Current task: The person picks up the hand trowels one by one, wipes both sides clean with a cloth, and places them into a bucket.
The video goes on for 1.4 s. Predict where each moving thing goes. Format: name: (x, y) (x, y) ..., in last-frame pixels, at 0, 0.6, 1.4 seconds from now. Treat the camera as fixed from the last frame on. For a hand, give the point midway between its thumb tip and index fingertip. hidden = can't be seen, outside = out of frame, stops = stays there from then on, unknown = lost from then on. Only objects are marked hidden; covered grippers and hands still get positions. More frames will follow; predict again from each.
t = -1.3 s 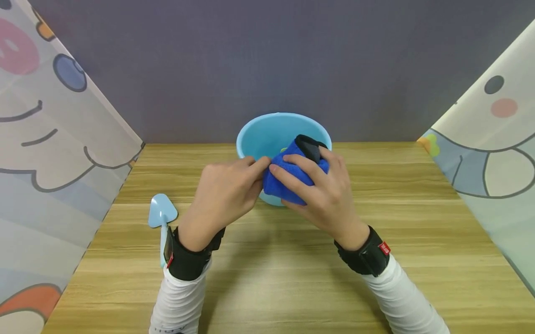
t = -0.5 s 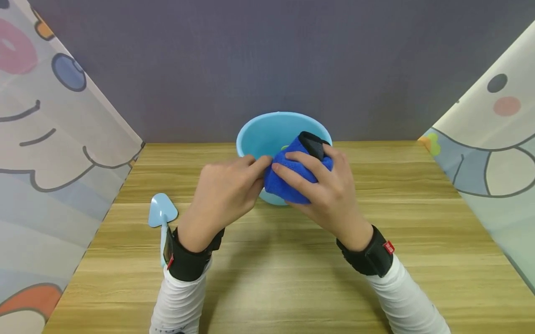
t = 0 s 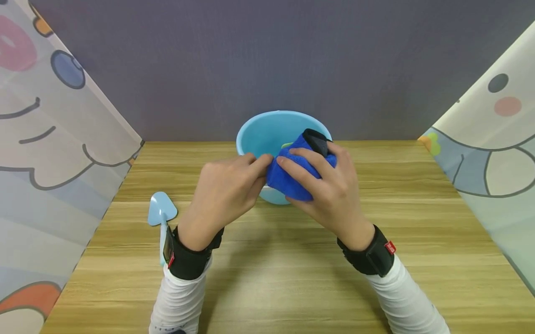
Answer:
green trowel with wooden handle: (284, 146) (273, 160) hidden
right hand: (281, 179) (289, 169) unknown

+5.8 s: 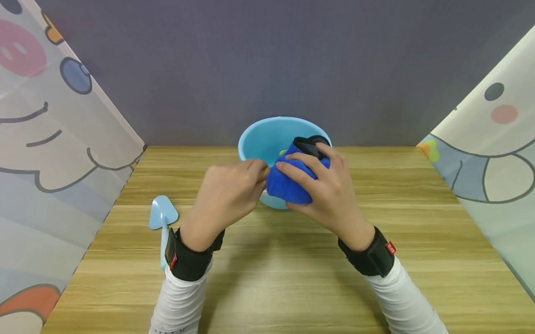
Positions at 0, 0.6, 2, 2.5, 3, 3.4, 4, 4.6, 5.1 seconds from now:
green trowel with wooden handle: (282, 153) (274, 166) (273, 163) (272, 161) (268, 153) (284, 145) (288, 170) stops
blue cloth with black trim: (298, 171) (303, 167) (319, 158) (326, 154) (344, 147) (358, 145) (358, 144) (354, 146) (348, 146)
left hand: (259, 177) (259, 178) (258, 169) (257, 168) (254, 162) (267, 158) (277, 166) (281, 168) (283, 165)
right hand: (281, 186) (287, 181) (304, 165) (311, 159) (330, 149) (347, 143) (347, 143) (343, 145) (337, 146)

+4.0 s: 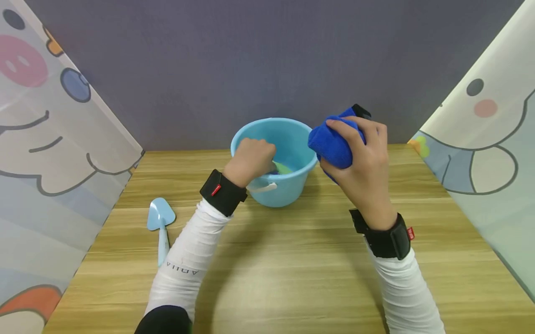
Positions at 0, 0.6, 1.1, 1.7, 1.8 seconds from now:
blue cloth with black trim: (339, 139) (335, 141) (329, 142) (322, 143) hidden
right hand: (328, 139) (325, 140) (319, 142) (313, 144) unknown

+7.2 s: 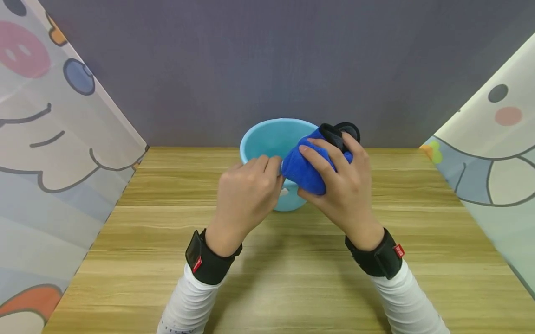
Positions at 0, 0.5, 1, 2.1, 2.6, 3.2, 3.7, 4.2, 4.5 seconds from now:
light blue plastic trowel: (281, 168) (282, 167) (283, 165) (287, 161) (288, 156) (284, 154) (281, 153) (273, 149) (271, 149)
blue cloth with black trim: (317, 161) (319, 160) (320, 159) (325, 156) (331, 153) (340, 149) (347, 146) (353, 143) (352, 144)
left hand: (272, 168) (276, 167) (277, 169) (276, 168) (271, 166) (267, 163) (264, 164) (254, 160) (253, 161)
right hand: (302, 166) (304, 164) (306, 163) (311, 160) (315, 157) (324, 151) (334, 145) (340, 142) (339, 143)

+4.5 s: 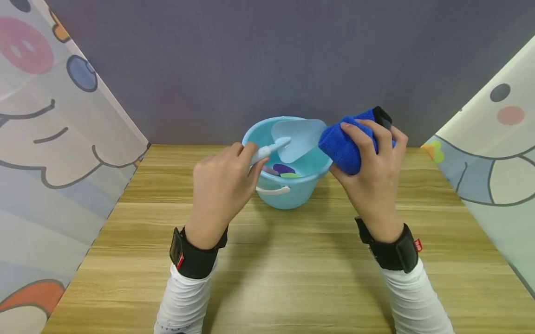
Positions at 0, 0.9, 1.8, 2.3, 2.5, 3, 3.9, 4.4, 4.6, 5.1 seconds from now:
light blue plastic trowel: (273, 147) (267, 148) (276, 157) (275, 161) (275, 161) (276, 161) (277, 160) stops
blue cloth with black trim: (354, 142) (364, 139) (337, 161) (304, 169) (303, 168) (304, 168) (305, 166) (307, 165) (309, 164) (312, 163)
left hand: (256, 158) (253, 156) (262, 159) (268, 160) (268, 159) (269, 157) (266, 156) (263, 154) stops
right hand: (341, 141) (355, 136) (320, 167) (288, 186) (287, 185) (289, 183) (292, 178) (296, 177) (298, 176) (300, 175)

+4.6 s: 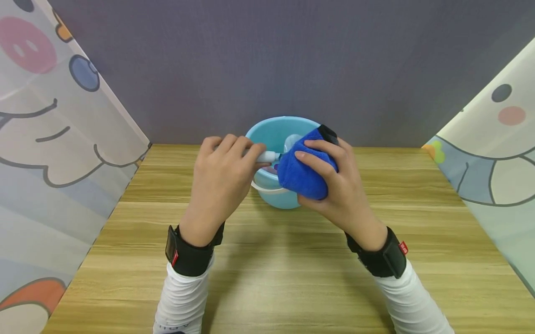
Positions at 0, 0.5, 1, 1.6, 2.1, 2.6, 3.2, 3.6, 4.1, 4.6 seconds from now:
light blue plastic trowel: (278, 157) (278, 156) (276, 154) (276, 153) (274, 152) (272, 149) (269, 147) (267, 145) (266, 145) (263, 139)
blue cloth with black trim: (309, 163) (313, 162) (317, 160) (322, 158) (326, 156) (329, 154) (334, 149) (339, 148) (346, 146) (356, 145)
left hand: (263, 154) (262, 153) (261, 151) (260, 150) (259, 148) (256, 147) (254, 145) (252, 144) stops
right hand: (298, 175) (301, 174) (305, 171) (311, 169) (316, 165) (320, 159) (327, 151) (330, 148) (337, 145) (348, 138)

